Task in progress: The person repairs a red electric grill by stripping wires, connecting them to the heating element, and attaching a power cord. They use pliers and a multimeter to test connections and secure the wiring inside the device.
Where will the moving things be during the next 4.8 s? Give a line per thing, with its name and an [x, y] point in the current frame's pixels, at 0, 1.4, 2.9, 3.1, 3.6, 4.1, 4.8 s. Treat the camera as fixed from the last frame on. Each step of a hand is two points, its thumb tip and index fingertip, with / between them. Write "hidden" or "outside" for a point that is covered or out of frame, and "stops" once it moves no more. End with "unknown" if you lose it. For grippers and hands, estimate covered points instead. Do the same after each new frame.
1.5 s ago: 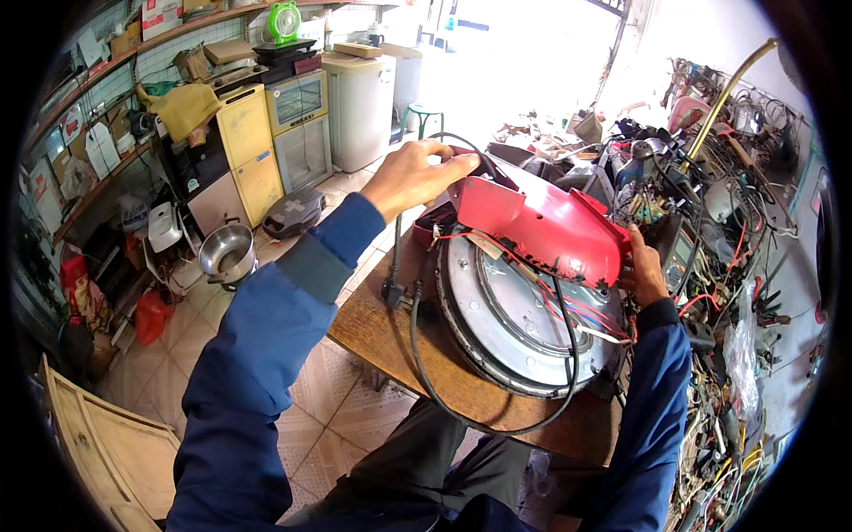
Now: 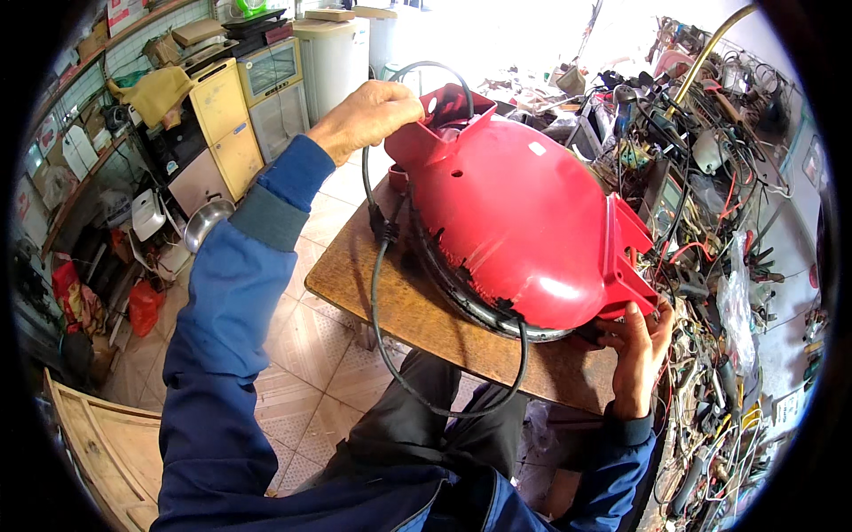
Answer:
clear plastic bag with red print: [736, 306] [736, 306] [736, 306] [733, 283] [792, 300] [689, 428] [469, 437]
left hand: [416, 110]/[418, 124] [413, 276]/[397, 238] [454, 309]/[444, 288] [456, 306]/[442, 286] [417, 297]/[416, 283] [497, 450]/[508, 417] [444, 470]/[456, 439]
right hand: [637, 302]/[649, 291] [565, 352]/[579, 338] [761, 263]/[756, 263] [727, 298]/[741, 301] [814, 292]/[809, 303] [699, 453]/[700, 430] [435, 520]/[437, 518]

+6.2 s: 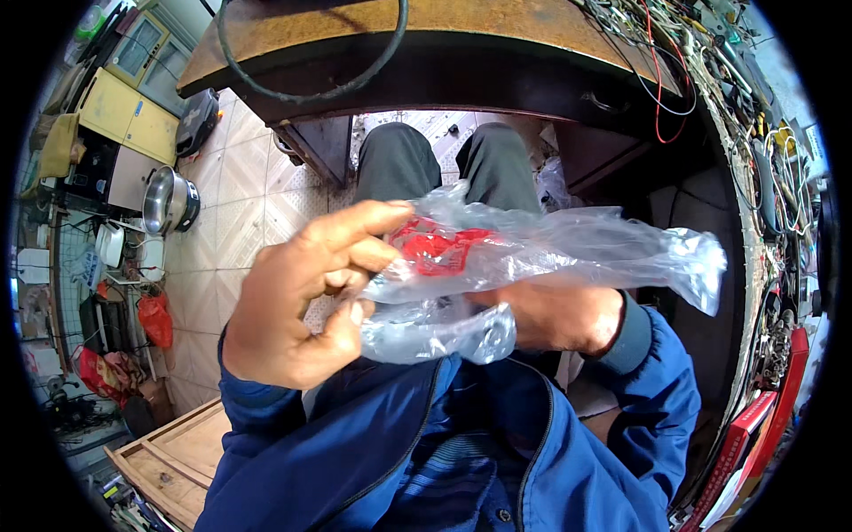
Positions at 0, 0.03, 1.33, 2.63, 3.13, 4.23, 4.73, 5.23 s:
clear plastic bag with red print: [513, 266] [511, 263] [496, 235] [719, 21] hidden hidden hidden hidden
left hand: [347, 308]/[395, 207] [340, 310]/[385, 204] [345, 303]/[379, 193] [244, 92]/[250, 39] [204, 49]/[203, 31] [223, 14]/outside [220, 12]/outside [212, 22]/outside
right hand: [482, 313]/[449, 287] [484, 313]/[452, 288] [590, 242]/[604, 233] [721, 18]/[710, 17] [587, 15]/outside [513, 3]/outside [507, 10]/outside outside

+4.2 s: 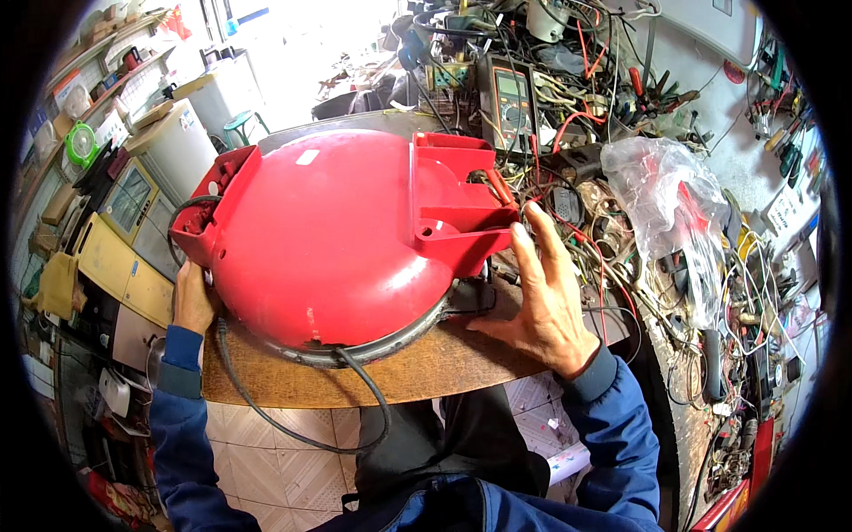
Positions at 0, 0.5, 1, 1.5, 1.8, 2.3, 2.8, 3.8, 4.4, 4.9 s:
red and black electric grill: [339, 243] [335, 244] [338, 242] [325, 262] [311, 300] [287, 231] [291, 181] [378, 166] [371, 230] [360, 227]
left hand: [214, 277]/[210, 239] [211, 270]/[208, 242] [205, 278]/[201, 247] [224, 310]/[206, 268] [213, 341]/[181, 311] [179, 323]/[121, 295] [154, 295]/[145, 216] [144, 155]/[186, 144] [192, 181]/[231, 210] [189, 178]/[217, 209]
right hand: [477, 321]/[511, 224] [472, 324]/[481, 250] [451, 307]/[426, 259] [425, 330]/[379, 319] [438, 365]/[398, 351] [515, 347]/[470, 57] [481, 209]/[418, 2] [495, 30]/[478, 41] [413, 119]/[405, 121] [451, 124]/[459, 134]

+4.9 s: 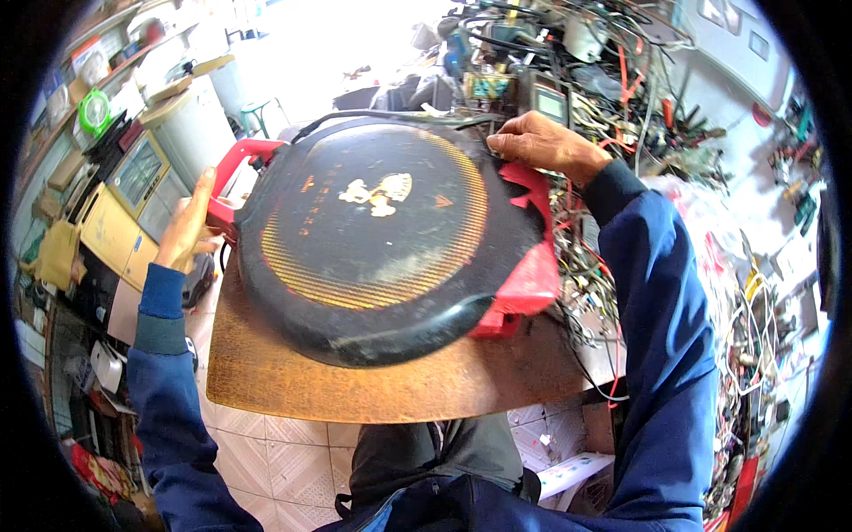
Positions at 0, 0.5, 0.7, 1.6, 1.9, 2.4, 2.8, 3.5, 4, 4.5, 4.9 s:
red and black electric grill: [386, 237] [348, 214] [355, 219] [319, 242] [329, 244] [364, 242] [373, 246] [356, 242] [340, 238] [353, 237] [362, 239]
left hand: [206, 166]/[233, 201] [216, 200]/[187, 191] [229, 212]/[202, 197] [213, 203]/[207, 183] [221, 197]/[218, 187] [218, 267]/[221, 246] [227, 304]/[233, 271] [213, 301]/[236, 270] [222, 174]/[235, 177] [225, 175]/[242, 183] [221, 196]/[236, 201]
right hand: [490, 141]/[493, 151] [546, 275]/[535, 266] [524, 302]/[523, 281] [493, 404]/[504, 365] [494, 374]/[503, 364] [498, 338]/[497, 335] [497, 354]/[497, 349] [482, 378]/[492, 362] [446, 412]/[477, 384] [443, 392]/[468, 370] [474, 367]/[484, 340]

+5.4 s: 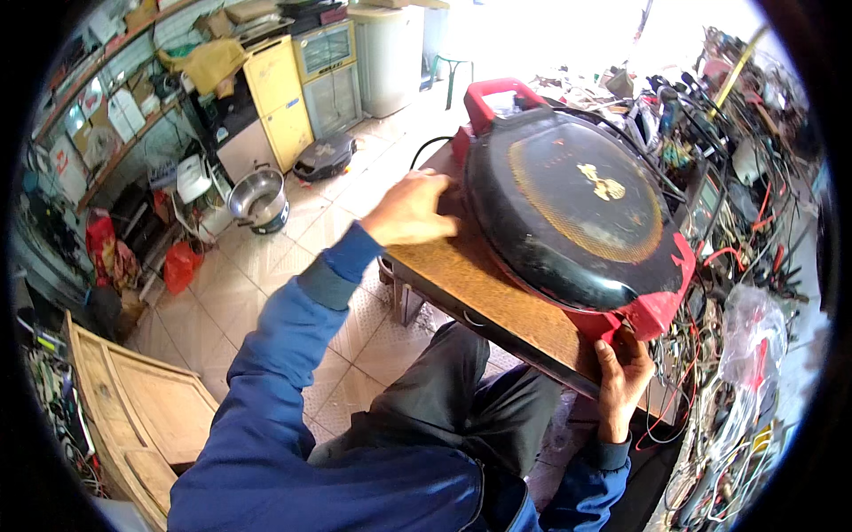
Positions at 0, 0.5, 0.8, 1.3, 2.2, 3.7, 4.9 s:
small black switch with red button: hidden [435, 227] [481, 322] [537, 383] [549, 391] [564, 359] [571, 368]
multimeter probe with red lead: hidden hidden hidden hidden hidden [699, 364] [613, 361]
left hand: [446, 212]/[446, 187] [440, 242]/[445, 217] [480, 335]/[487, 308] [523, 390]/[548, 371] [541, 395]/[565, 380] [561, 370]/[574, 353] [568, 378]/[574, 359]
right hand: [599, 344]/[614, 324] [602, 345]/[619, 329] [586, 374]/[611, 363] [541, 395]/[545, 372] [541, 391]/[549, 378] [693, 375]/[695, 376] [709, 252]/[714, 226]

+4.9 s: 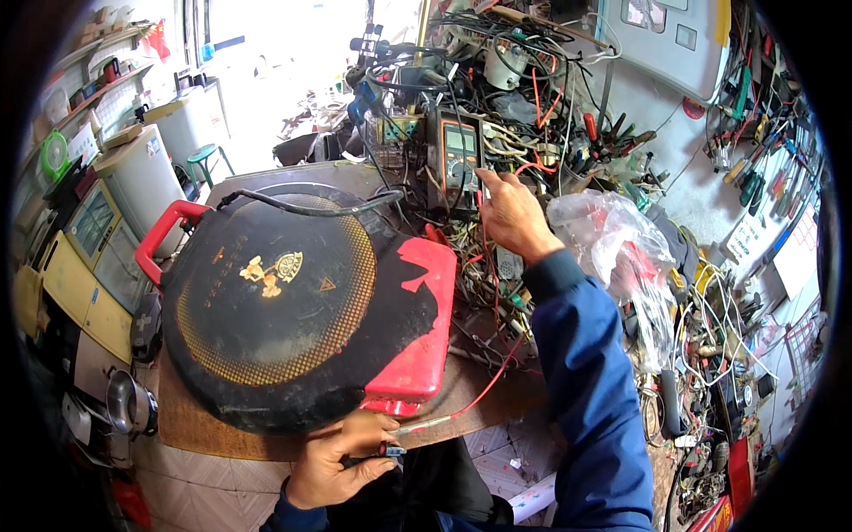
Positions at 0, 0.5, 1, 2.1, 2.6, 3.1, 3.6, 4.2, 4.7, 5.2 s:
small black switch with red button: [391, 451] [390, 455] [386, 455] [297, 500] [304, 502] [271, 506] [282, 521] [297, 526] [290, 525] outside
multimeter probe with red lead: [423, 426] [423, 425] [419, 435] [343, 500] [346, 500] [310, 507] [322, 520] [342, 524] [330, 518] outside
multimeter probe with black lead: [462, 352] [462, 352] [462, 352] [462, 352] [462, 352] [462, 352] [462, 352] [452, 355] [589, 438] outside
small metal scissors: [493, 360] [493, 360] [493, 360] [483, 361] [524, 359] hidden hidden hidden hidden hidden
left hand: [395, 463]/[389, 440] [396, 465]/[393, 441] [390, 467]/[384, 443] [293, 513]/[297, 489] [303, 512]/[304, 488] [263, 518]/[274, 496] outside/[280, 511] outside/[298, 512] outside/[289, 514] outside
right hand: [490, 202]/[480, 171] [463, 188]/[452, 158] [516, 186]/[511, 172] [497, 374]/[505, 359] [534, 369]/[543, 374] [613, 413]/[616, 412] [547, 378]/[555, 366] [465, 363]/[477, 355] [599, 446]/[587, 427] outside

